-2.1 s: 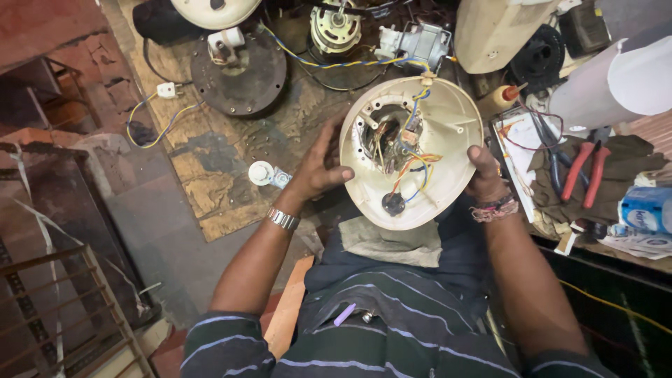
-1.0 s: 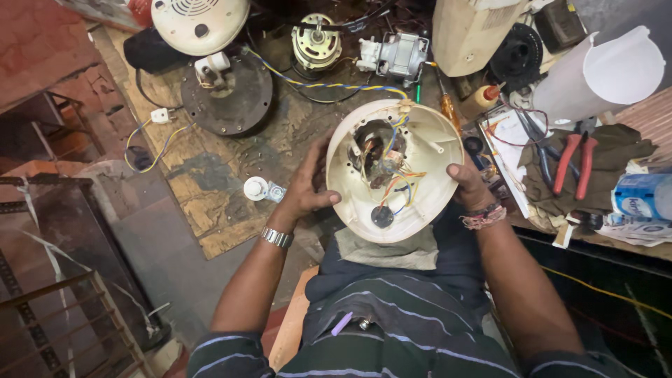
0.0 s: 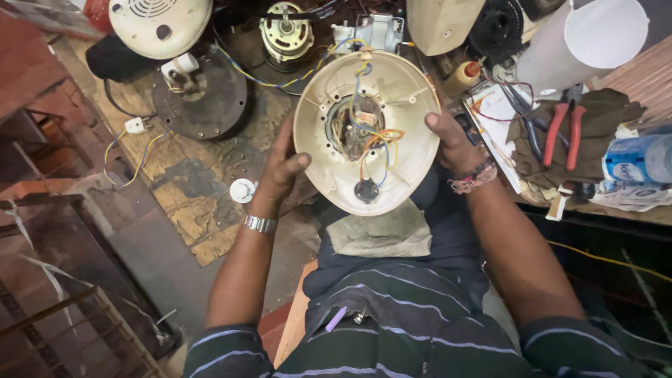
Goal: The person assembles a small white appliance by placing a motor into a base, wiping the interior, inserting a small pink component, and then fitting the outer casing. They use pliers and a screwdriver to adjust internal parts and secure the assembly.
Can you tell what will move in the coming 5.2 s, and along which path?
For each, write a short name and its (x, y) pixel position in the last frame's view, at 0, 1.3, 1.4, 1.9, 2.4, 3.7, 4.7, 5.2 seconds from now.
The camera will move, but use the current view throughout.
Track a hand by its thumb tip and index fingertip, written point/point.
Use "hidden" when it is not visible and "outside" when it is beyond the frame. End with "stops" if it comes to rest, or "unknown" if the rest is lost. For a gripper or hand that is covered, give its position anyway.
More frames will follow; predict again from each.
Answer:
cream plastic appliance casing with wiring: (368, 131) (380, 147) (384, 148) (383, 143) (347, 107) stops
left hand: (306, 160)/(304, 108) (329, 183)/(313, 122) (334, 185)/(318, 122) (336, 177)/(317, 115) (289, 132)/(301, 94) (223, 164)/(221, 159) (294, 177)/(289, 169) (317, 160)/(315, 152)
right hand: (434, 118)/(403, 100) (447, 135)/(416, 107) (451, 137)/(418, 107) (454, 128)/(417, 104) (413, 76)/(383, 71) (429, 90)/(425, 78) (428, 99)/(425, 101) (423, 95)/(421, 95)

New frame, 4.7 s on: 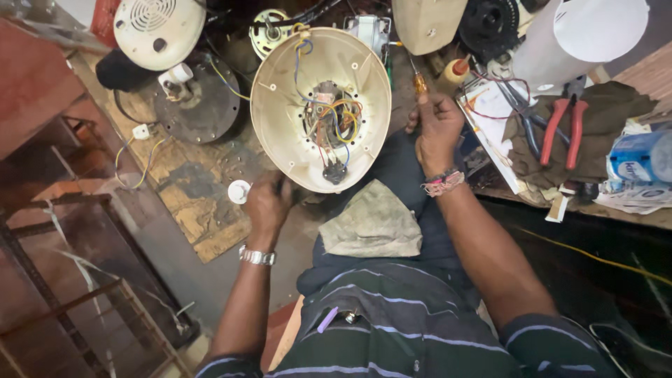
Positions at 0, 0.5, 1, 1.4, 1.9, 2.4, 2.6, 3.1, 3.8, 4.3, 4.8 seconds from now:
left hand: (290, 178)/(286, 170) (313, 161)/(312, 153) (307, 159)/(303, 145) (311, 167)/(308, 160) (323, 162)/(321, 152) (278, 156)/(276, 154) (266, 154)/(266, 146) (256, 150)/(260, 142) (225, 146)/(236, 156) (235, 163)/(252, 173) (326, 207)/(332, 217)
right hand: (421, 98)/(419, 99) (416, 94)/(415, 94) (415, 92)/(415, 92) (418, 92)/(418, 93) (425, 90)/(424, 91) (420, 92)/(422, 91) (421, 93)/(421, 92) (419, 95)/(419, 92) (393, 106)/(395, 102) (402, 113)/(405, 107) (337, 224)/(333, 209)

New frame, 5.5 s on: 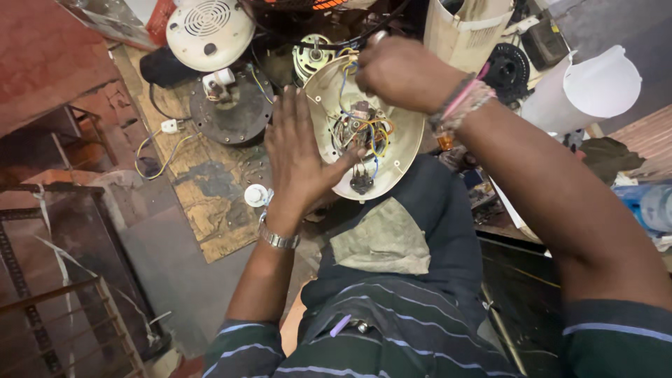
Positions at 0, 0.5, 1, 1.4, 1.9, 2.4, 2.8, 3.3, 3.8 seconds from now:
screwdriver with amber handle: (444, 138) (444, 138) (444, 138) (444, 138) (433, 112) (502, 131) (509, 140) (506, 128) (501, 121)
small metal screw: hidden hidden (338, 172) (326, 163) (325, 138) (320, 96) (338, 90) (347, 93) (360, 95)
left hand: (361, 153)/(299, 90) (337, 139)/(302, 99) (334, 177)/(336, 173) (323, 167)/(325, 162) (317, 142)/(321, 136) (310, 101)/(319, 96) (325, 92)/(334, 89) (334, 91)/(341, 86) (349, 97)/(360, 92)
right hand: (368, 87)/(369, 82) (359, 97)/(359, 90) (350, 179)/(347, 169) (434, 125)/(440, 119) (433, 134)/(439, 121) (494, 151)/(520, 128) (515, 156)/(583, 148) (515, 139)/(577, 124) (509, 130)/(561, 93)

